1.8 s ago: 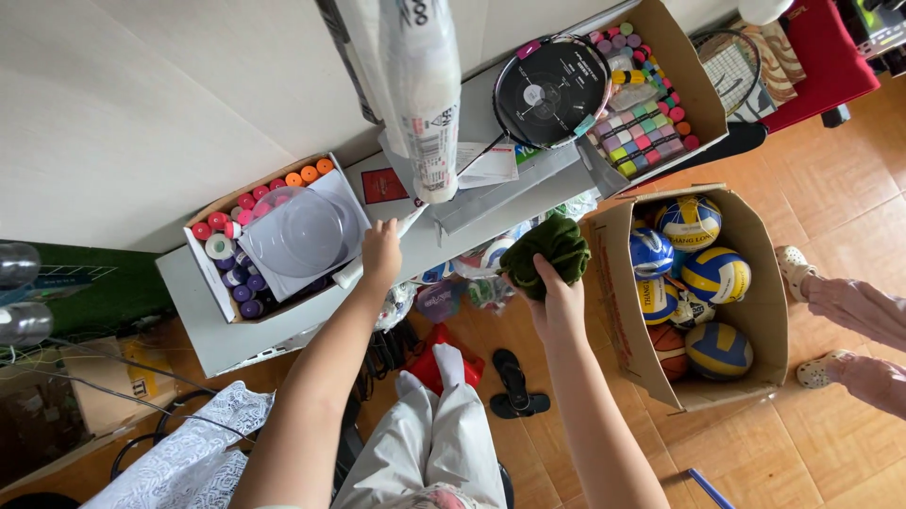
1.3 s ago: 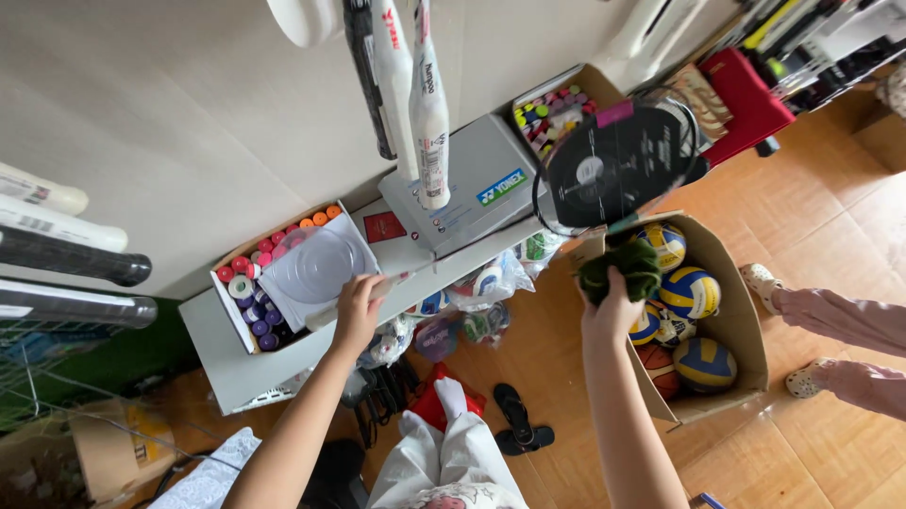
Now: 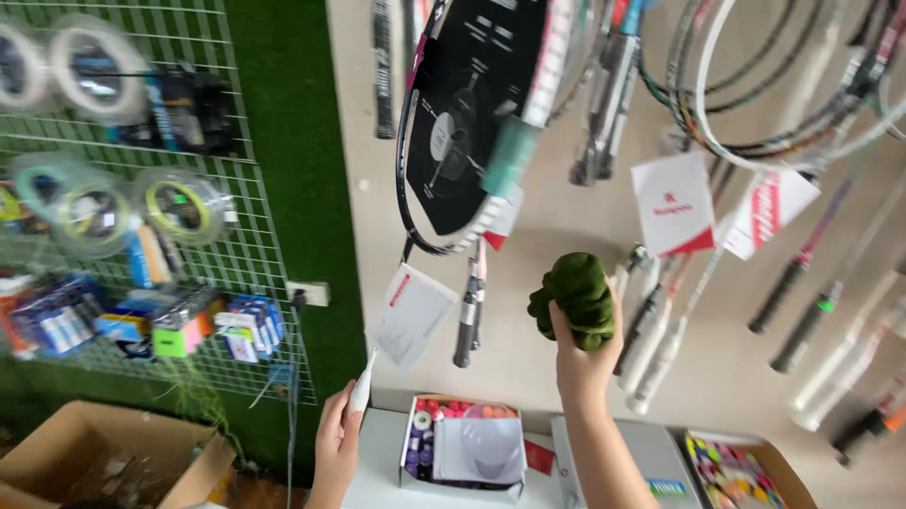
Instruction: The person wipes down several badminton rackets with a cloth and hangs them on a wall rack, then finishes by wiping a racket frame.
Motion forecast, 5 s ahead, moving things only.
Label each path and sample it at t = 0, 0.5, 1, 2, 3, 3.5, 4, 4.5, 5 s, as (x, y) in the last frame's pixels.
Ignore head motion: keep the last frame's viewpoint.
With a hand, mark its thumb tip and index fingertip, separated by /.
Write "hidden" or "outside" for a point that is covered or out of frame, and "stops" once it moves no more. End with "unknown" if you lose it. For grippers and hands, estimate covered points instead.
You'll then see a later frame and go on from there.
green cloth: (575, 300) (468, 257) (454, 198) (447, 141) (455, 150) (485, 155) (575, 185) (573, 141) (587, 131)
Li-Ning racket with printed head card and white grip: (411, 240) (312, 137) outside outside outside outside (381, 150) stops
black unstrung racket with Kumpoo tag: (478, 254) (478, 254) (478, 254) (478, 254) (478, 254) (478, 254) (478, 254) (500, 155) (495, 159)
left hand: (357, 410)/(353, 384) (344, 364)/(328, 337) (355, 241)/(344, 222) (350, 65)/(334, 41) (355, 65)/(342, 46) (373, 88)/(344, 56) (477, 165)/(459, 156) (487, 154)/(471, 151) (459, 134)/(476, 135)
right hand: (554, 304)/(593, 276) (454, 270)/(477, 224) (444, 211)/(461, 161) (435, 153)/(454, 106) (442, 167)/(457, 110) (469, 166)/(487, 117) (571, 191)/(587, 162) (573, 147)/(576, 125) (593, 133)/(596, 98)

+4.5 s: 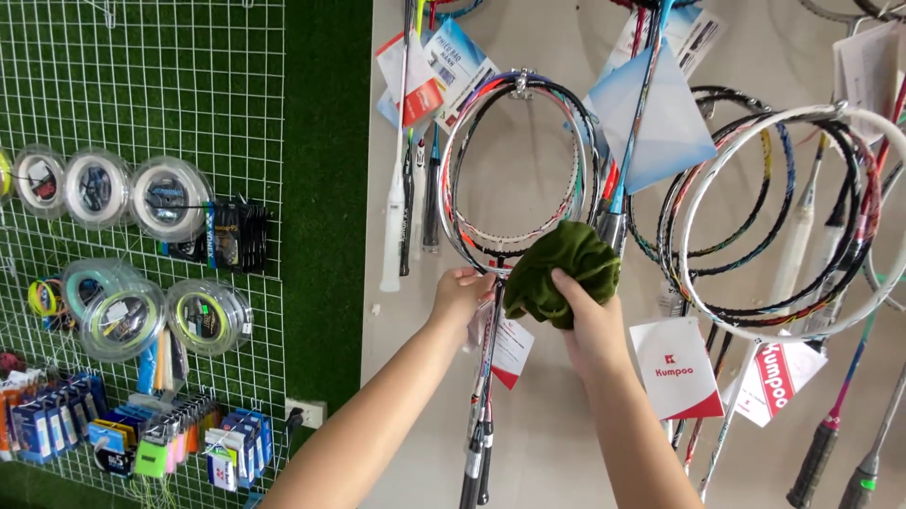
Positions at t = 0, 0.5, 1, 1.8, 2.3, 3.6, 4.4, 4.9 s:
green cloth: (562, 271) (570, 264) (492, 364) (436, 401) (404, 435) (397, 327) (360, 315) (398, 383)
black unstrung racket with Kumpoo tag: (498, 277) (478, 280) (395, 384) (349, 424) (335, 462) (299, 500) (324, 488) (309, 440)
left hand: (489, 275)/(475, 271) (454, 255)/(471, 258) (393, 387)/(387, 371) (350, 419)/(346, 423) (335, 455)/(327, 456) (308, 498)/(299, 498) (335, 483)/(325, 487) (320, 439)/(308, 437)
right hand: (561, 277)/(565, 257) (574, 266)/(579, 236) (503, 365)/(492, 339) (485, 406)/(446, 377) (405, 424)/(417, 410) (391, 344)/(394, 296) (361, 356)/(329, 341) (390, 374)/(407, 355)

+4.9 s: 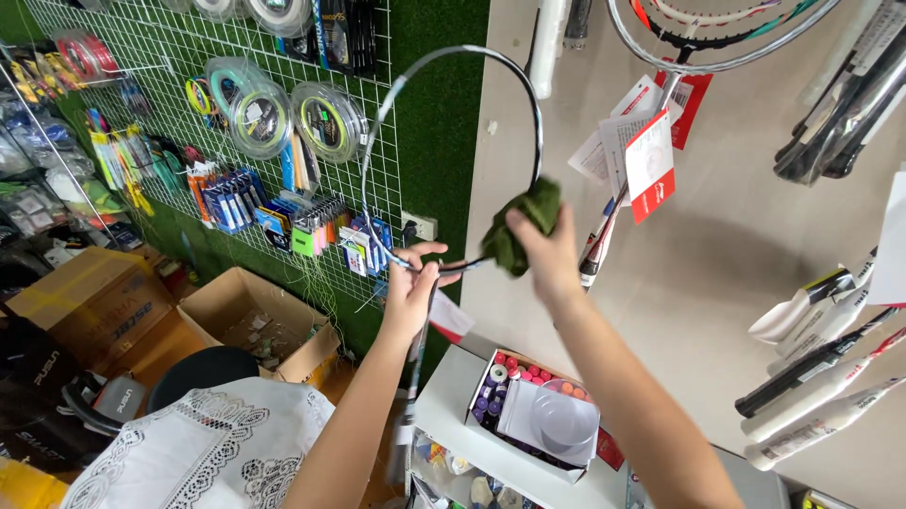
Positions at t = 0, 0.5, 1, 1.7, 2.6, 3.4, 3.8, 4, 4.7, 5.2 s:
green cloth: (520, 226) (515, 229) (526, 226) (520, 245) (529, 236) (495, 264) (500, 311) (495, 276) (448, 354) (432, 351)
black unstrung racket with Kumpoo tag: (435, 273) (468, 256) (482, 257) (477, 262) (479, 219) (477, 194) (451, 182) (484, 216) (445, 266) (447, 265)
left hand: (433, 266)/(423, 262) (464, 275)/(461, 247) (436, 254)/(447, 242) (448, 239)/(462, 217) (424, 188)/(438, 182) (413, 165)/(427, 164) (383, 161)/(399, 155) (426, 188)/(439, 182) (396, 240)/(406, 234) (433, 317)/(425, 300)
right hand: (514, 215)/(533, 197) (520, 209)/(521, 205) (531, 202)/(531, 200) (528, 213)/(518, 220) (548, 217)/(536, 208) (485, 264)/(492, 243) (488, 316)/(489, 288) (485, 275)/(491, 255) (441, 348)/(445, 332) (422, 335)/(429, 320)

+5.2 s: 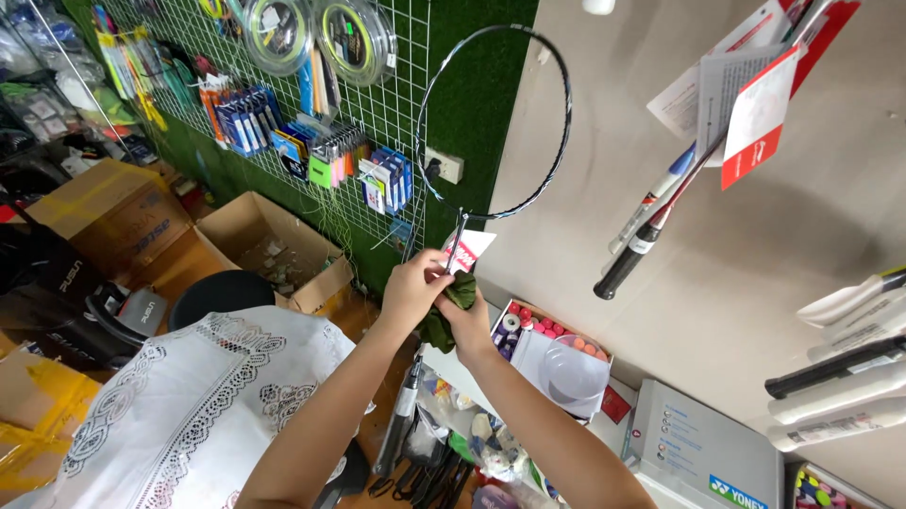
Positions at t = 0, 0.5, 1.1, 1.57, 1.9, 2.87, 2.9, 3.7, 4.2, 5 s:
green cloth: (447, 311) (522, 349) (642, 461) outside outside outside outside outside (803, 314) (884, 332)
black unstrung racket with Kumpoo tag: (464, 218) (436, 298) (544, 371) (693, 452) (737, 477) (730, 483) stops
silver and red unstrung racket: (743, 106) (743, 106) (743, 106) (743, 106) (743, 106) (743, 106) (743, 106) (743, 106) (797, 14) (728, 161)
left hand: (449, 276)/(441, 257) (408, 329)/(406, 326) (504, 372)/(505, 371) (645, 433)/(646, 434) (695, 461)/(691, 460) (725, 464)/(745, 442) (726, 463)/(747, 441) (690, 279)/(702, 259) (693, 207)/(689, 205) (634, 300)/(641, 292)
right hand: (437, 294)/(445, 279) (519, 333)/(530, 330) (653, 441)/(665, 452) outside outside outside outside outside (774, 310)/(905, 285) outside

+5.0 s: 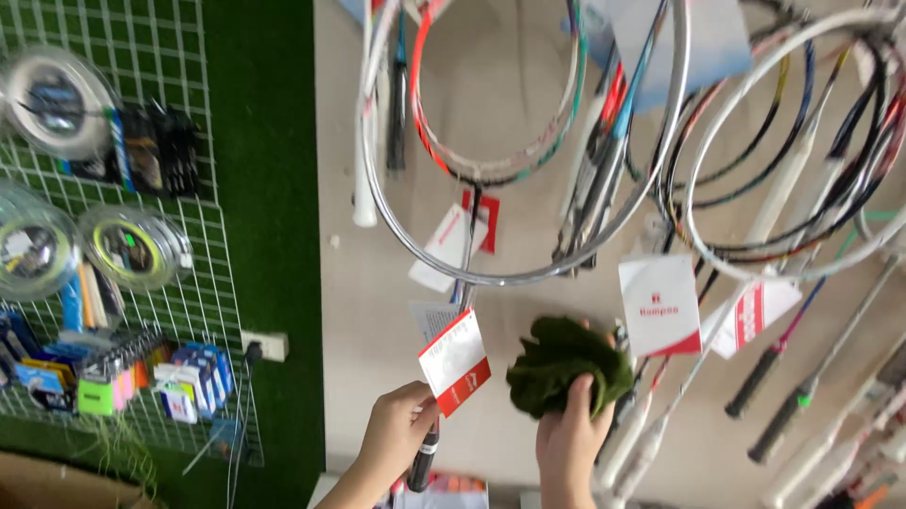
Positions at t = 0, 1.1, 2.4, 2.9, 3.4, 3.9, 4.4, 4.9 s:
green cloth: (569, 368) (480, 409) (431, 386) (526, 396) (519, 421) (525, 344) (464, 396) (481, 418)
silver and red unstrung racket: (469, 283) (446, 420) (403, 497) (409, 484) (422, 493) (422, 504) (441, 495) (457, 502)
left hand: (440, 403)/(444, 394) (355, 399)/(352, 427) (414, 425)/(421, 416) (377, 416)/(395, 422) (381, 413)/(398, 418) (415, 437)/(429, 441) (423, 444)/(446, 447) (494, 378)/(509, 337)
right hand: (585, 374)/(603, 341) (492, 391)/(489, 387) (422, 419)/(405, 397) (520, 381)/(535, 370) (519, 403)/(524, 398) (507, 349)/(519, 324) (455, 427)/(431, 422) (468, 451)/(449, 462)

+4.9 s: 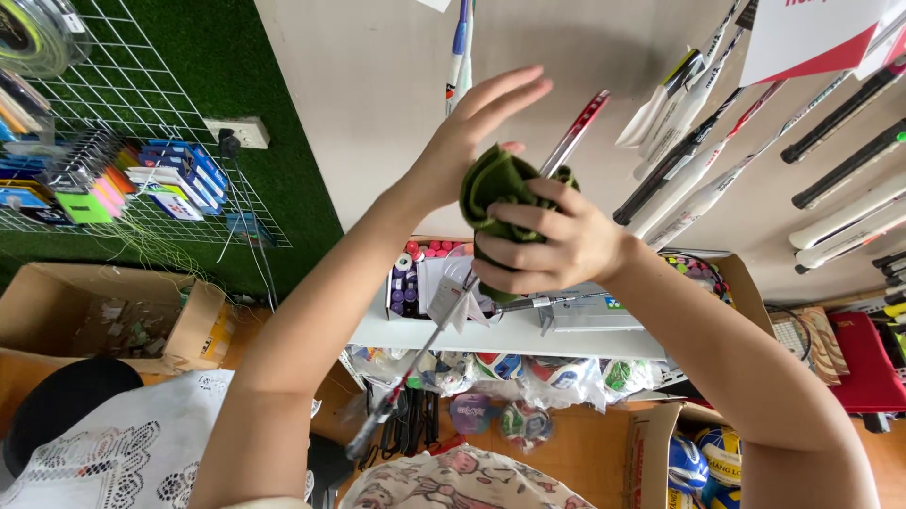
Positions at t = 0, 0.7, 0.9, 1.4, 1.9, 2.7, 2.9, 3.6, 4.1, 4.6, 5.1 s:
green cloth: (510, 209) (570, 215) (578, 187) (535, 243) (547, 235) (529, 248) (545, 257) (505, 281) (478, 289) (472, 295) (549, 330)
silver and red unstrung racket: (474, 276) (472, 273) (495, 251) (506, 243) (518, 225) (466, 228) (451, 229) (498, 187) (521, 189) (523, 217) (548, 289)
left hand: (521, 155)/(545, 91) (507, 143)/(510, 130) (504, 144)/(508, 126) (422, 104)/(420, 83) (396, 118)/(390, 100) (302, 140)/(297, 125) (270, 128)/(274, 110) (368, 238)/(358, 237) (442, 304)/(447, 292) (438, 303)/(446, 291) (402, 282)/(402, 274)
right hand: (495, 247)/(474, 265) (546, 253)/(574, 215) (553, 202)/(595, 136) (515, 247)/(533, 202) (529, 257)/(535, 207) (520, 252)/(525, 227) (536, 259)/(540, 237) (494, 270)/(510, 257) (468, 276)/(485, 264) (461, 289)/(483, 271) (543, 324)/(566, 308)

